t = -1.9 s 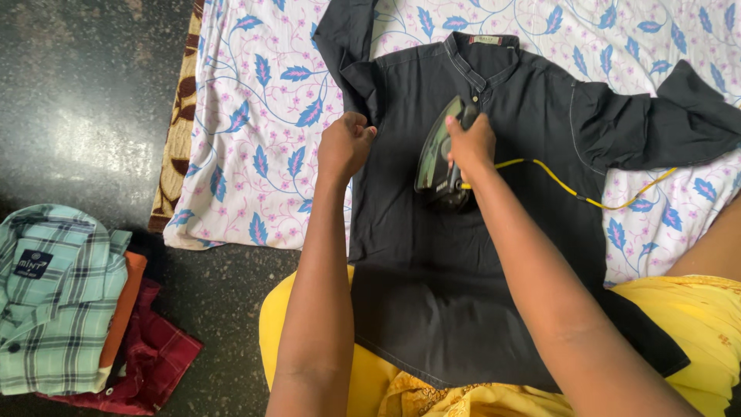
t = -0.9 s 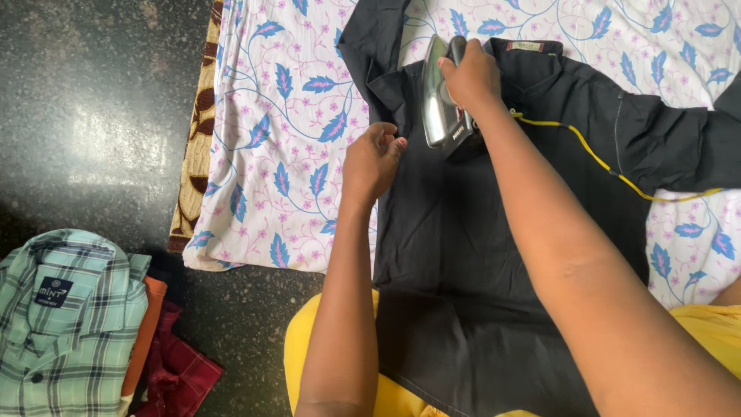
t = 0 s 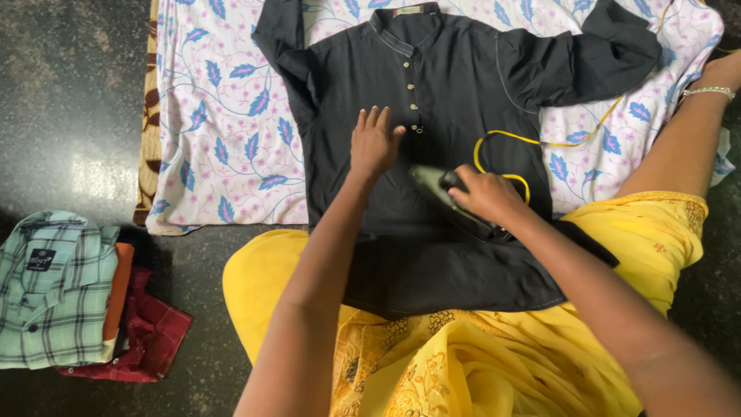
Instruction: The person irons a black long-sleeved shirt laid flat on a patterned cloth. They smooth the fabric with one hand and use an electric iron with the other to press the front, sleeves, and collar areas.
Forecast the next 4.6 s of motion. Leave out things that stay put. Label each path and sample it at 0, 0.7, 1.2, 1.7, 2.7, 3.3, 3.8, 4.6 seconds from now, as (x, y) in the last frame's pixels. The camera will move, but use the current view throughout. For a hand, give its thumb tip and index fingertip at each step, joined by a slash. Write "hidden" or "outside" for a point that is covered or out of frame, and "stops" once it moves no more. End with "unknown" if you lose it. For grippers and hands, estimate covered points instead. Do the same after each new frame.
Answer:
electric iron with yellow cord: (456, 200) (440, 119) (461, 172) (440, 73) (473, 92) (471, 117) (466, 147) (479, 198)
left hand: (403, 129)/(385, 108) (415, 157)/(392, 128) (417, 157)/(391, 129) (415, 162)/(389, 135) (417, 162)/(392, 135) (421, 159)/(398, 130) (424, 164)/(399, 130) (374, 212)/(352, 175)
right hand: (450, 191)/(461, 175) (435, 93)/(452, 90) (456, 153)/(473, 145) (435, 35)/(454, 45) (471, 61)/(490, 59) (468, 92)/(486, 86) (460, 125)/(479, 115) (472, 178)/(489, 166)

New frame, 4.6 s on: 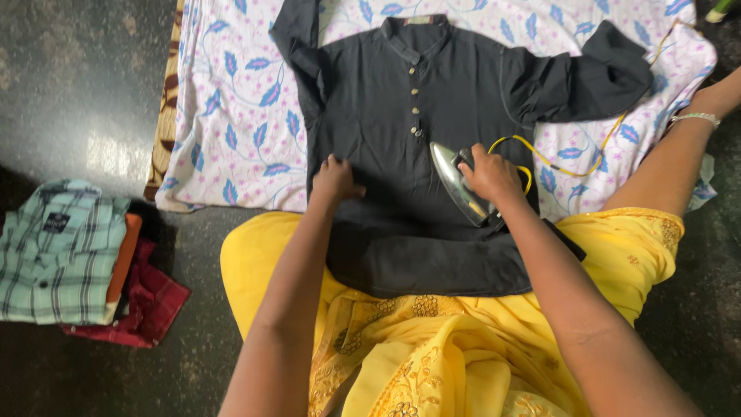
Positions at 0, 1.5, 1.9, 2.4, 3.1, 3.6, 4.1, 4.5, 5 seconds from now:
electric iron with yellow cord: (465, 185) (462, 78) (467, 157) (456, 78) (449, 124) (431, 62) (456, 129) (460, 59) (464, 153)
left hand: (365, 194)/(346, 157) (373, 190)/(351, 123) (378, 187)/(352, 121) (376, 152)/(346, 122) (378, 149)/(349, 120) (376, 150)/(346, 120) (379, 148)/(349, 119) (378, 146)/(349, 118) (388, 148)/(358, 118)
right hand: (459, 165)/(477, 156) (463, 48)/(482, 44) (466, 131)/(488, 129) (455, 46)/(473, 45) (443, 101)/(461, 95) (429, 34)/(446, 27) (453, 104)/(471, 99) (462, 30)/(481, 27) (464, 125)/(484, 121)

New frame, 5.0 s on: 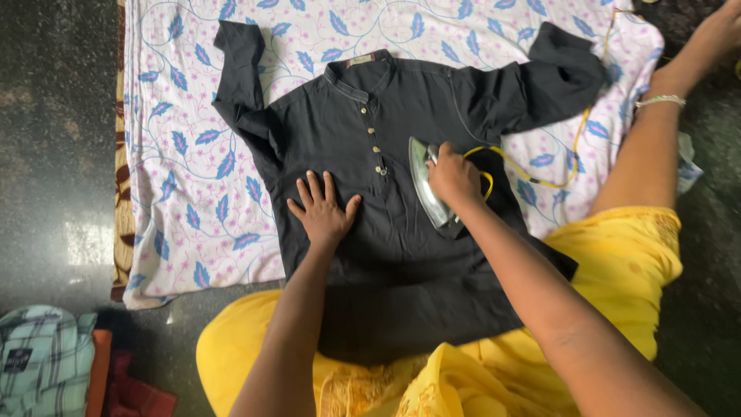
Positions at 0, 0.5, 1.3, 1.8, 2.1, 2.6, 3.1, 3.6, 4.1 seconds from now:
electric iron with yellow cord: (435, 188) (384, 205) (331, 177) (331, 141) (336, 184) (320, 134) (341, 178) (323, 133) (338, 176)
left hand: (358, 197)/(323, 173) (386, 178)/(374, 174) (325, 157)/(306, 152) (327, 123)/(310, 121) (334, 165)/(314, 157) (313, 116)/(296, 115) (338, 158)/(323, 150) (319, 114)/(300, 109) (337, 157)/(320, 151)
right hand: (428, 161)/(447, 153) (391, 198)/(389, 192) (445, 208)/(465, 182) (442, 198)/(460, 173) (437, 209)/(445, 194) (418, 206)/(434, 177) (423, 209)/(440, 180) stops

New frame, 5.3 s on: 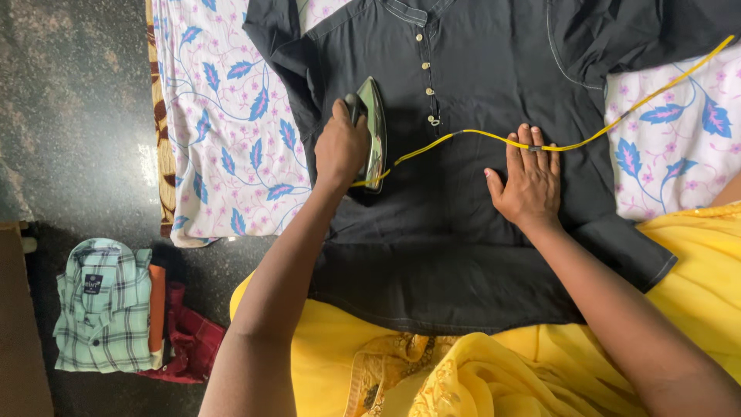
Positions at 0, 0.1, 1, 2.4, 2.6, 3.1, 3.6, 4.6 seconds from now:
electric iron with yellow cord: (366, 137) (366, 119) (356, 118) (350, 107) (352, 111) (351, 108) (351, 86) (353, 187)
left hand: (362, 117)/(340, 104) (361, 96)/(340, 87) (298, 131)/(309, 120) (216, 100)/(232, 86) (216, 100)/(231, 86) (215, 99)/(230, 85) (212, 99)/(228, 86) (217, 107)/(234, 96)
right hand: (489, 172)/(515, 135) (487, 173)/(513, 135) (411, 131)/(422, 106) (357, 113)/(338, 41) (358, 113)/(342, 40) (352, 112)/(341, 40) (346, 67)/(347, 12) (348, 170)/(353, 134)

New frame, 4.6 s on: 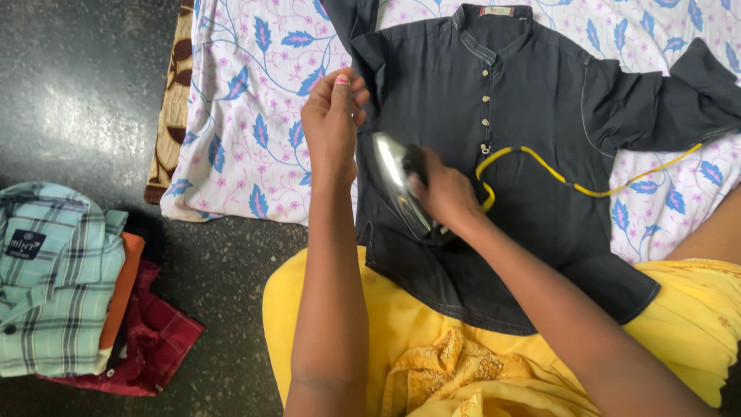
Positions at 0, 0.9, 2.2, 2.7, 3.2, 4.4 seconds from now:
electric iron with yellow cord: (409, 190) (433, 146) (530, 157) (535, 169) (532, 91) (551, 94)
left hand: (342, 77)/(353, 71) (359, 78)/(368, 75) (378, 81)/(382, 81) (383, 86)/(387, 84) stops
right hand: (410, 174)/(422, 143) (438, 130)/(452, 91) (531, 152)/(556, 136) (536, 154)/(564, 148) (535, 53)/(554, 68) (561, 61)/(581, 71)

